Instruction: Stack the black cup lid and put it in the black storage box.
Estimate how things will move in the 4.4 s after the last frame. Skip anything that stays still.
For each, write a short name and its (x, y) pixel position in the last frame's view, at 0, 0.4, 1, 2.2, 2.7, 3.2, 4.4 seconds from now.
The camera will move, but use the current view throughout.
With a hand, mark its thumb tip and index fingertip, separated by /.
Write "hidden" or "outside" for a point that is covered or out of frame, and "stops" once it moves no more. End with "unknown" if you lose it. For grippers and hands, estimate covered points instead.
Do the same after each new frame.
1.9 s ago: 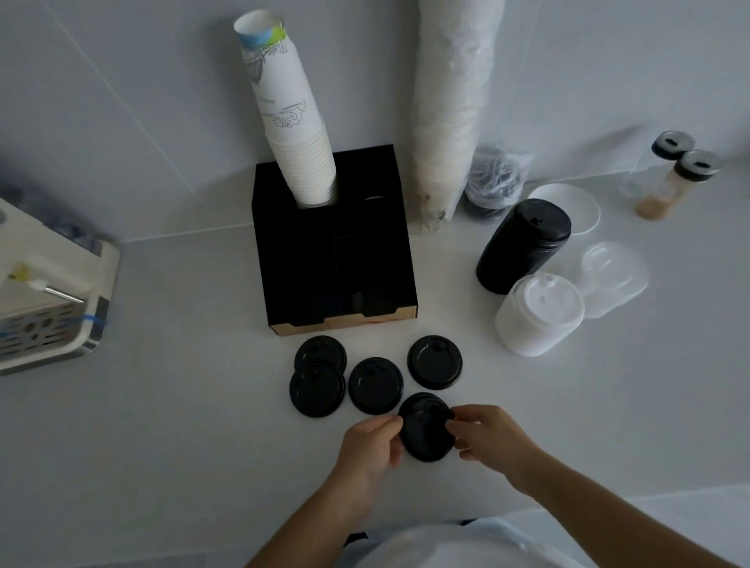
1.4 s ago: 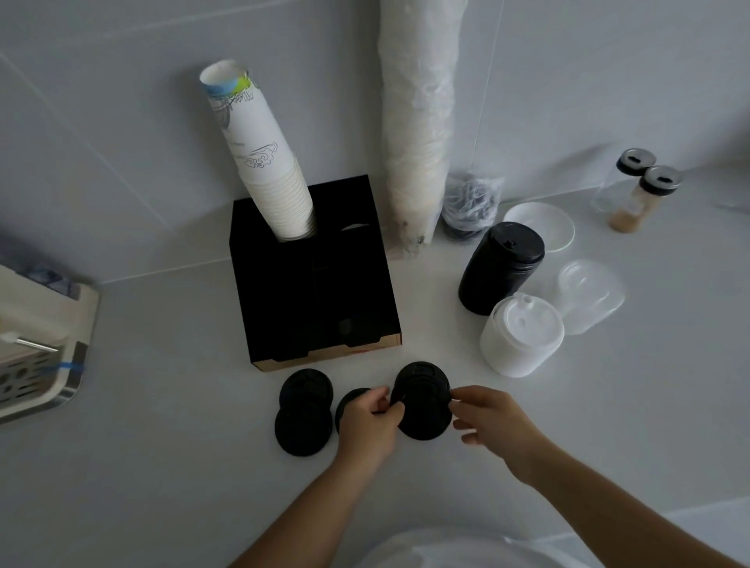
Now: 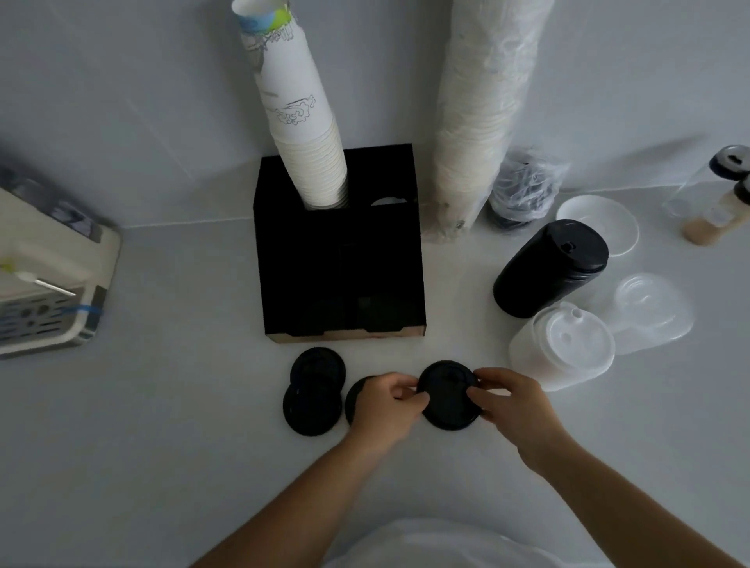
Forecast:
black cup lid: (449, 395) (412, 432) (370, 424) (339, 430) (301, 421) (298, 412) (306, 377)
left hand: (427, 394)/(421, 382) (392, 443)/(386, 426) (352, 429)/(358, 435) (318, 433)/(312, 425) (277, 421)/(280, 409) (277, 410)/(276, 397) (291, 371)/(295, 384)
right hand: (470, 391)/(470, 374) (434, 417)/(427, 403) (393, 403)/(388, 393) (366, 416)/(363, 400) (323, 409)/(328, 384) (324, 403)/(324, 388) (319, 357)/(318, 361)

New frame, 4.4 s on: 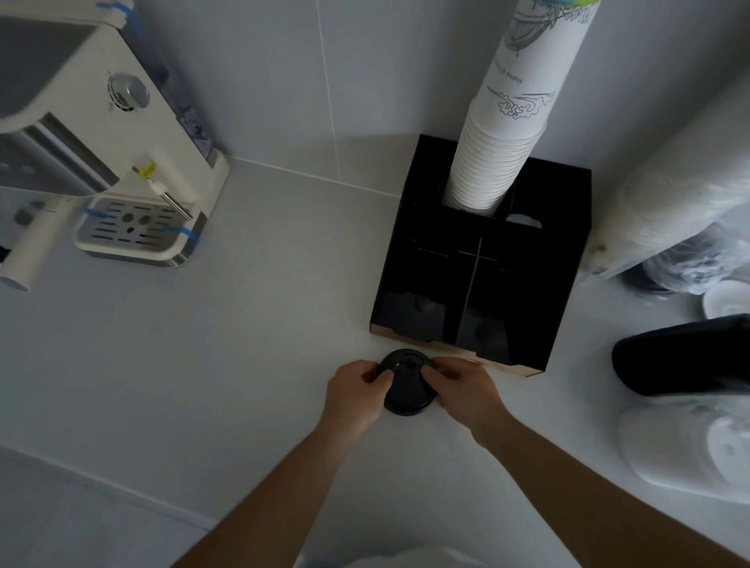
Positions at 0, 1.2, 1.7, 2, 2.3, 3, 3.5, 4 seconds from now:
black cup lid: (407, 382) (407, 387) (415, 399) (427, 400) (437, 353) (419, 297) stops
left hand: (387, 368)/(386, 383) (392, 375)/(380, 395) (403, 385)/(403, 397) (405, 397)/(401, 382) (412, 356)/(405, 342) (399, 272)/(404, 285) (404, 249)/(400, 284) (384, 269)/(388, 294)
right hand: (423, 366)/(418, 368) (422, 367)/(421, 377) (433, 391)/(435, 376) (448, 394)/(448, 376) (459, 347)/(462, 330) (420, 267)/(428, 278) (423, 241)/(432, 267) (441, 239)/(442, 272)

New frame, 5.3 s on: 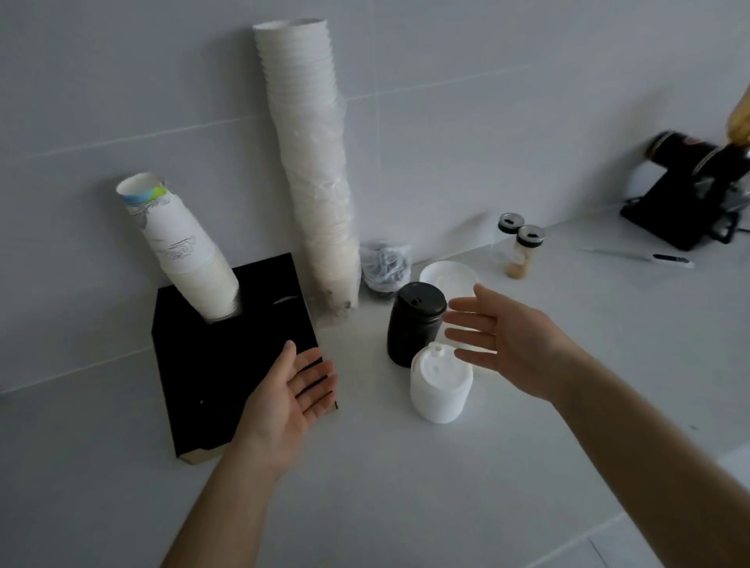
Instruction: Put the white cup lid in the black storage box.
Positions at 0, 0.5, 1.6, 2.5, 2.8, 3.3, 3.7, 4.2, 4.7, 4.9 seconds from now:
stack of white cup lids: (441, 382) (441, 382) (442, 379) (415, 382) (381, 370) (306, 317) (261, 252) (246, 233) (266, 256) (266, 257)
left hand: (296, 345)/(327, 352) (406, 357)/(407, 365) (427, 362)/(430, 372) (408, 379)/(408, 379) (370, 369)/(367, 368) (270, 315)/(285, 311) (218, 253)/(222, 267) (191, 218)/(225, 253) (204, 252)/(249, 272) (210, 242)/(247, 263)
right hand: (471, 291)/(447, 309) (491, 350)/(481, 357) (468, 362)/(454, 365) (441, 361)/(425, 365) (412, 354)/(394, 345) (321, 295)/(306, 293) (272, 220)/(260, 232) (241, 200)/(241, 218) (259, 231)/(262, 239) (253, 233)/(261, 240)

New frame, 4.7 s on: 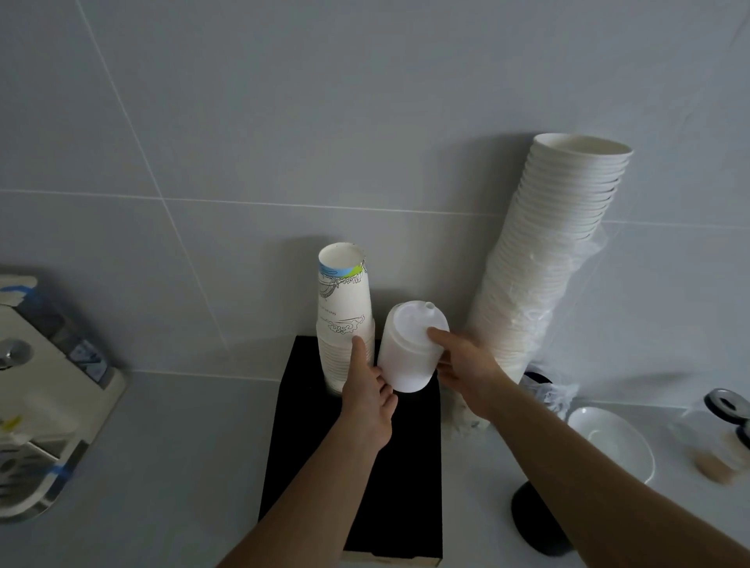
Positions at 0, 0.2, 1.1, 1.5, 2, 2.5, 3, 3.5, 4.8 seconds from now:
stack of white cup lids: (411, 345) (410, 346) (410, 361) (406, 371) stops
left hand: (364, 336)/(392, 362) (373, 327)/(393, 350) (404, 344)/(401, 359) (408, 377)/(411, 378) (402, 378)/(406, 385) (366, 415)/(380, 407) (486, 499)/(506, 495) outside (663, 564)/(650, 567)
right hand: (426, 331)/(423, 337) (420, 331)/(420, 336) (414, 356)/(421, 359) (421, 377)/(425, 391) (433, 370)/(425, 390) (544, 397)/(511, 402) outside/(742, 513) outside (701, 564)/(685, 558)

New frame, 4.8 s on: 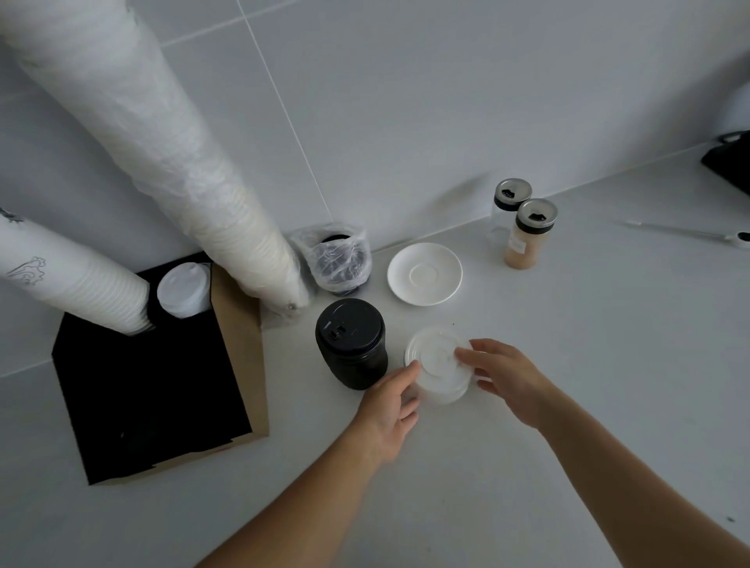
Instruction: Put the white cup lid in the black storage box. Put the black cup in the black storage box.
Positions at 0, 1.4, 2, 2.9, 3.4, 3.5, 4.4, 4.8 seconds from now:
stack of translucent cup lids: (438, 364) (188, 463) (155, 432) (209, 399) (217, 388) (215, 389) (210, 393) (210, 393)
left hand: (422, 365)/(424, 369) (157, 495)/(167, 463) (145, 460)/(147, 437) (191, 407)/(207, 407) (202, 391)/(218, 389) (199, 392)/(216, 390) (134, 430)/(158, 426) (211, 412)/(227, 409)
right hand: (454, 352)/(453, 351) (195, 460)/(210, 423) (149, 416)/(162, 395) (195, 381)/(188, 369) (216, 397)/(196, 399) (217, 395)/(199, 398) (253, 377)/(244, 374) (343, 340)/(327, 337)

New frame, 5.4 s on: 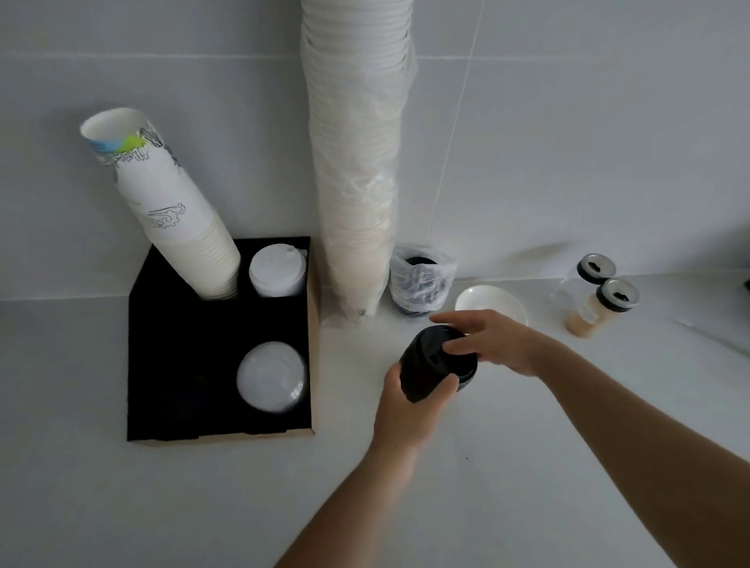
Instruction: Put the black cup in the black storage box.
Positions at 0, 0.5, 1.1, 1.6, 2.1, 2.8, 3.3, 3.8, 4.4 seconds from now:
tall cup-like stack of black lids: (437, 362) (430, 367) (438, 368) (441, 378) (379, 413) (177, 419) (152, 381) (160, 371) (165, 366)
left hand: (460, 377)/(423, 364) (424, 355)/(420, 359) (390, 360)/(399, 388) (394, 377)/(410, 392) (315, 429)/(337, 427) (85, 457)/(132, 440) (70, 401)/(125, 392) (98, 376)/(150, 364) (100, 361)/(154, 355)
right hand: (446, 351)/(429, 320) (436, 346)/(445, 347) (460, 346)/(441, 345) (468, 356)/(447, 350) (403, 390)/(383, 376) (193, 393)/(189, 381) (153, 355)/(155, 352) (153, 349)/(167, 348) (151, 347)/(170, 340)

